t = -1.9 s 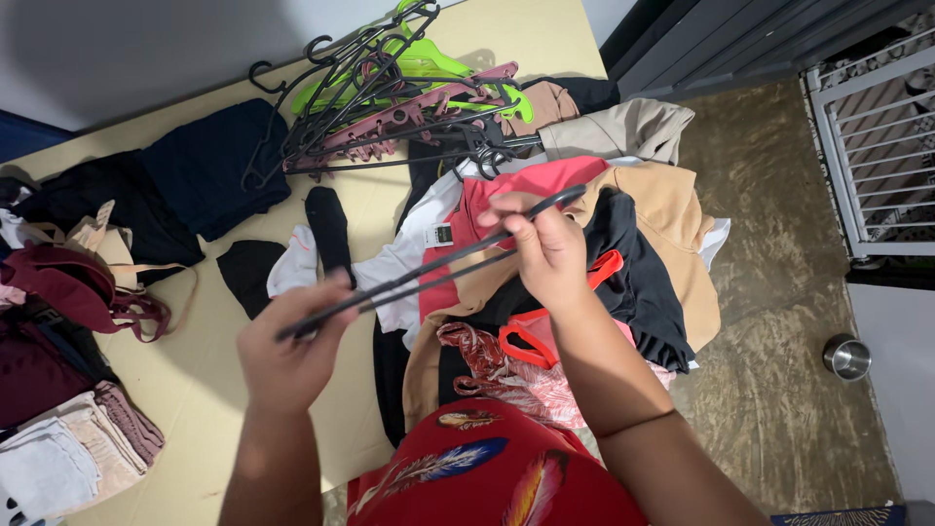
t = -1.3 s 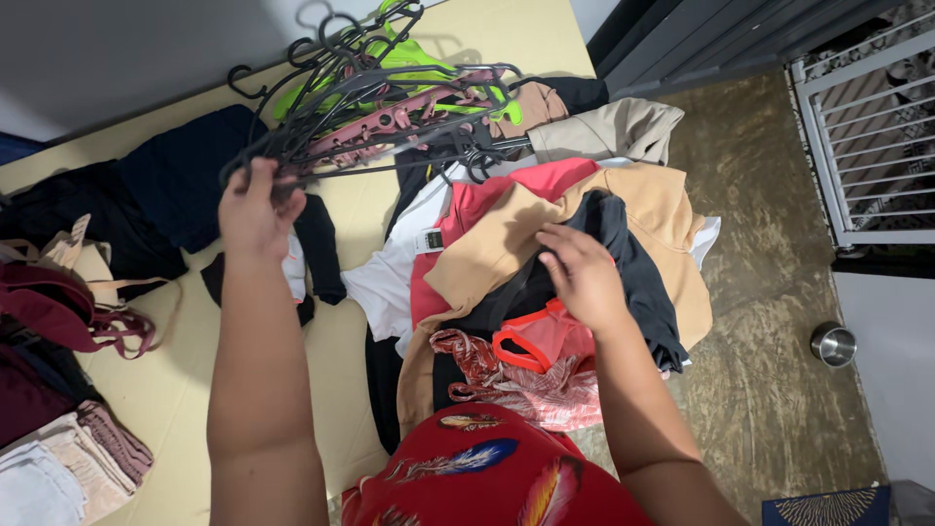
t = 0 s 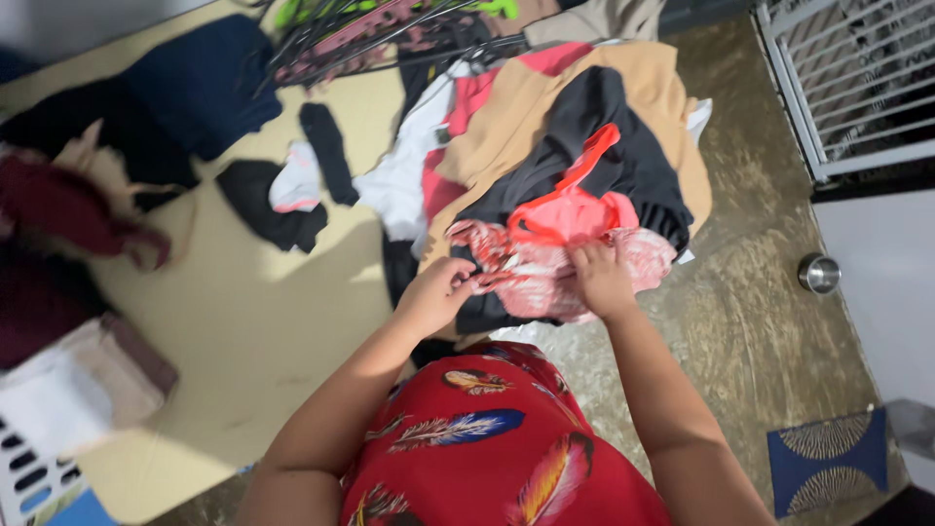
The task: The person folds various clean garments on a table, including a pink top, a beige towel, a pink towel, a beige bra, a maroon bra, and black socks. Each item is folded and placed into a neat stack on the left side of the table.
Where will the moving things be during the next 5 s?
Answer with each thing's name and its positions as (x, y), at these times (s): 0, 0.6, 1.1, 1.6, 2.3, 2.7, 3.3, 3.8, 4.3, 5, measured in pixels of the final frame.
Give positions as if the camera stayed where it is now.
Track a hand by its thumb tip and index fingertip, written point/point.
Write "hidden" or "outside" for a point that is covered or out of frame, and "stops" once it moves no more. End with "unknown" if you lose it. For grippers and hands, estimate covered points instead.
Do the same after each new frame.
red and white leaf-print top: (548, 278) outside (107, 375) (181, 240) (238, 260) (228, 282) (164, 279) outside outside (90, 425)
wide black sock: (260, 205) (260, 205) (260, 205) (263, 97) (222, 120) stops
white sock with pink trim: (295, 178) (295, 178) (295, 178) (308, 74) (270, 90) stops
narrow black sock: (329, 152) (329, 152) (329, 152) (337, 50) (309, 88) stops
heap of black, tan, pink and white clothes: (562, 161) (562, 161) (562, 161) (562, 161) (541, 136) (550, 120) (501, 141) stops
left hand: (475, 288)/(472, 272) (420, 379)/(413, 333) (275, 346)/(274, 325) (310, 280)/(323, 290) (337, 277)/(350, 283) (324, 284)/(338, 287) (257, 296)/(265, 279) (285, 316)/(234, 296) (289, 318)/(284, 308) (223, 318)/(226, 285)
right hand: (571, 278)/(573, 250) (344, 413)/(344, 399) (324, 145)/(320, 114) (325, 136)/(313, 100) (482, 267)/(459, 235) (503, 239)/(480, 206) (383, 293)/(373, 270) (307, 279)/(291, 244) (290, 333)/(265, 293) (374, 276)/(341, 245)

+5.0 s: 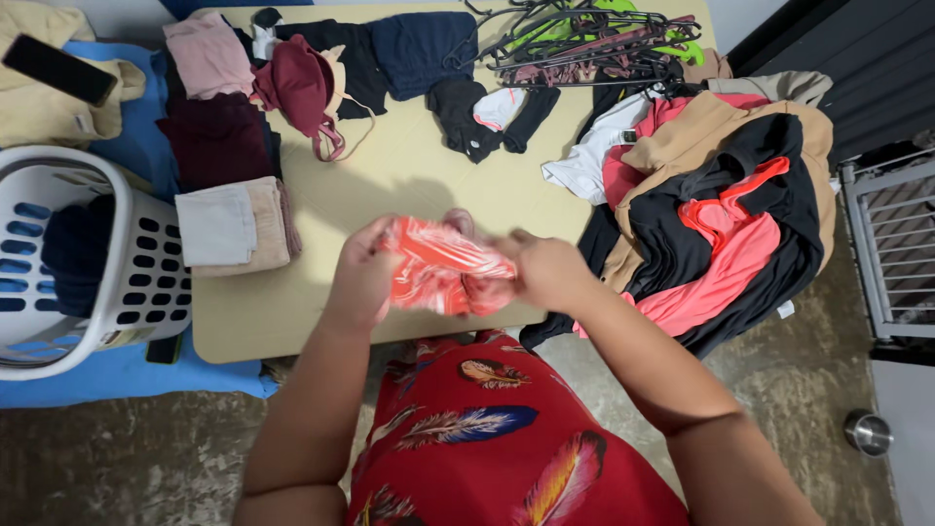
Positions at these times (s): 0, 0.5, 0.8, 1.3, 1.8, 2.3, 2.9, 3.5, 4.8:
red and white leaf-print top: (446, 270) (496, 274) (481, 271) (471, 281) (480, 243) (501, 232) (437, 172) (424, 249) (441, 180)
left hand: (416, 260)/(432, 233) (453, 298)/(457, 252) (446, 287)/(460, 253) (467, 275)/(480, 256) (387, 255)/(423, 234) (375, 229)/(369, 221) (217, 147)/(163, 104) (297, 324)/(290, 319) (241, 140)/(220, 120)
right hand: (521, 281)/(504, 245) (531, 233)/(519, 237) (533, 280)/(512, 247) (508, 297)/(482, 291) (601, 186)/(615, 167) (665, 179)/(686, 178) (660, 188)/(668, 148) (551, 332)/(543, 321) (648, 143)/(672, 132)

